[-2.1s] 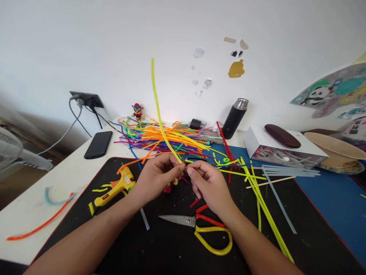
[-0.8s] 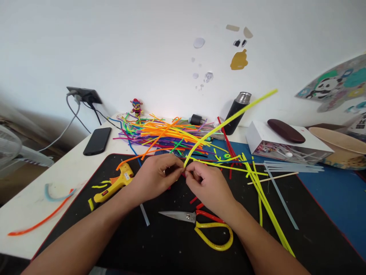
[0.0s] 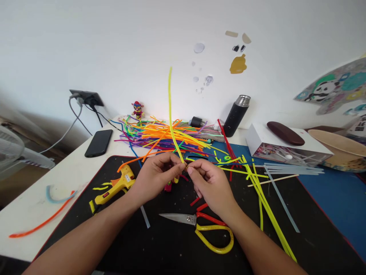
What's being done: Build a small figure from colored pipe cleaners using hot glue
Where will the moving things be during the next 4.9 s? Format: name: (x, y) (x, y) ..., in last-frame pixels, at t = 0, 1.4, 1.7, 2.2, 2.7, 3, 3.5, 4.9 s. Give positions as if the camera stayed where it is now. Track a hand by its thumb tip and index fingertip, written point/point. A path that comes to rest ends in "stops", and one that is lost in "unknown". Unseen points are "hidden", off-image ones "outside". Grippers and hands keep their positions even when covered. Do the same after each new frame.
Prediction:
long yellow pipe cleaner: (170, 121) (157, 123) (140, 121) (182, 105) (217, 142) (207, 125) (219, 137) (258, 185)
left hand: (187, 165)/(181, 171) (185, 165)/(181, 172) (185, 167)/(183, 171) (183, 169)/(184, 175) (182, 169)/(185, 174) (183, 167)/(183, 171) (184, 171)/(187, 171) (173, 158)/(170, 161)
right hand: (188, 168)/(188, 174) (189, 167)/(191, 174) (190, 168)/(191, 175) (190, 175)/(191, 180) (188, 176)/(188, 182) (188, 171)/(188, 177) (189, 171)/(189, 178) (185, 168)/(185, 176)

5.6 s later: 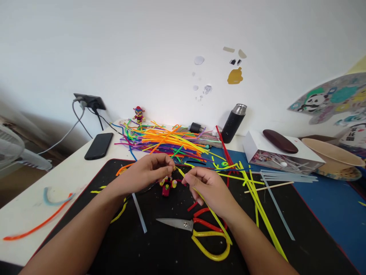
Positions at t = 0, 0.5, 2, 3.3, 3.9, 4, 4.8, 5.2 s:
long yellow pipe cleaner: (210, 210) (210, 213) (221, 221) (223, 225) (223, 225) (224, 225) (207, 220) (207, 220)
left hand: (177, 169)/(173, 173) (178, 168)/(173, 172) (178, 160)/(175, 162) (182, 168)/(179, 173) (181, 169)/(179, 173) (182, 169)/(180, 173) (181, 176)/(179, 181) (180, 178)/(177, 182)
right hand: (184, 173)/(184, 185) (183, 173)/(183, 184) (201, 190)/(207, 201) (200, 194)/(207, 204) (200, 193)/(207, 204) (202, 191)/(208, 203) (188, 185)/(191, 195) (188, 186)/(192, 196)

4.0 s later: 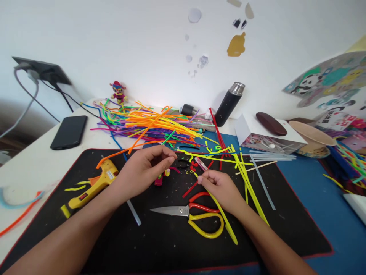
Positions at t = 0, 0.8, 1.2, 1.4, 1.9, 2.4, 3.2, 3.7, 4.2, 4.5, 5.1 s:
long yellow pipe cleaner: (219, 207) (205, 208) (206, 208) (209, 205) (187, 133) (193, 136) (191, 147) (194, 144) (194, 146) (195, 151) (203, 176)
red and yellow scissors: (189, 214) (189, 214) (189, 214) (189, 214) (189, 214) (189, 212) (191, 224) (195, 217) (182, 201) (187, 192) (183, 183)
left hand: (177, 157)/(174, 161) (176, 165)/(174, 169) (176, 168)/(171, 171) (176, 168)/(171, 171) (148, 131)/(140, 140) (153, 134)/(145, 142) (157, 136)/(150, 144) (156, 136)/(151, 143) (154, 136)/(150, 145) (160, 140)/(155, 147) (173, 156)/(167, 160)
right hand: (197, 177)/(203, 187) (184, 174)/(187, 183) (184, 174)/(188, 183) (186, 172)/(192, 182) (189, 204)/(191, 202) (207, 219)/(196, 211) (196, 244)/(190, 219) (191, 242)/(185, 218) (194, 226)/(169, 199) (178, 193)/(174, 192) (171, 183)/(173, 187)

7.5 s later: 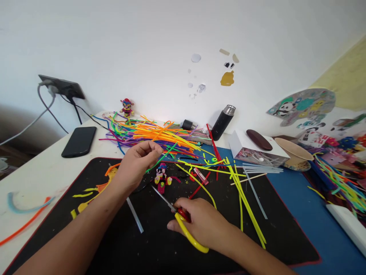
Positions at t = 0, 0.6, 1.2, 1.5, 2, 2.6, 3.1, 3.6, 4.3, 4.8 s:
long yellow pipe cleaner: (200, 183) (201, 184) (201, 181) (210, 160) (205, 161) stops
red and yellow scissors: (176, 212) (166, 228) stops
tiny yellow pipe cleaner piece: hidden hidden hidden hidden (179, 160) (180, 167) (180, 169) hidden hidden hidden
left hand: (163, 149)/(159, 155) (171, 155)/(165, 160) (177, 160)/(167, 165) (179, 162)/(170, 168) (180, 161)/(172, 167) (183, 164)/(175, 171) (184, 170)/(176, 174) (184, 170)/(178, 176) (175, 157)/(171, 166) (173, 155)/(170, 161)
right hand: (167, 228)/(176, 220) (203, 185)/(203, 186) (205, 184)/(204, 185) (214, 159)/(211, 159) (183, 158)/(181, 161) (182, 169)/(180, 169) (182, 170)/(178, 171) (181, 172)/(179, 172) (183, 183)/(183, 185) (186, 172)/(186, 175)

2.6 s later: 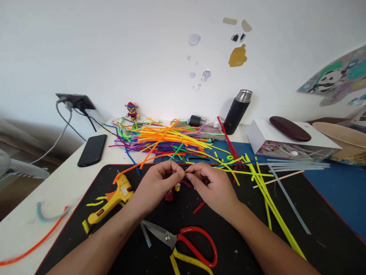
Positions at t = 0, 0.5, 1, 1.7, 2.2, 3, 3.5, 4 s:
left hand: (188, 171)/(180, 178) (189, 177)/(181, 182) (189, 178)/(184, 184) (177, 164)/(175, 173) (174, 161)/(173, 167) (176, 164)/(175, 169) (177, 167)/(178, 172) (177, 166)/(177, 173)
right hand: (189, 175)/(186, 175) (189, 177)/(183, 177) (187, 179)/(185, 179) (193, 189)/(193, 191) (195, 177)/(196, 179) (203, 186)/(201, 186) (202, 187)/(200, 186) (194, 182)/(196, 183)

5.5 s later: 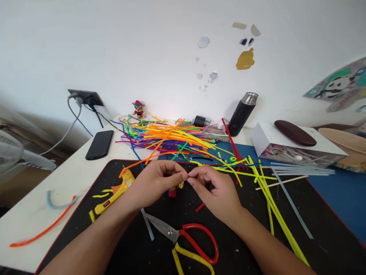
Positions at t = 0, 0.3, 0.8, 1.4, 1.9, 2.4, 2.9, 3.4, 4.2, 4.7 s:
left hand: (192, 175)/(184, 184) (192, 176)/(185, 185) (190, 177)/(185, 183) (193, 177)/(188, 181) (193, 176)/(186, 182) (196, 177)/(188, 182) stops
right hand: (190, 178)/(189, 178) (191, 178)/(189, 180) (192, 179)/(189, 181) (193, 178)/(190, 179) (194, 179)/(191, 177) (195, 177)/(190, 179) (195, 180)/(192, 183) (196, 180)/(193, 183) (195, 182)/(194, 186) (195, 182)/(194, 187)

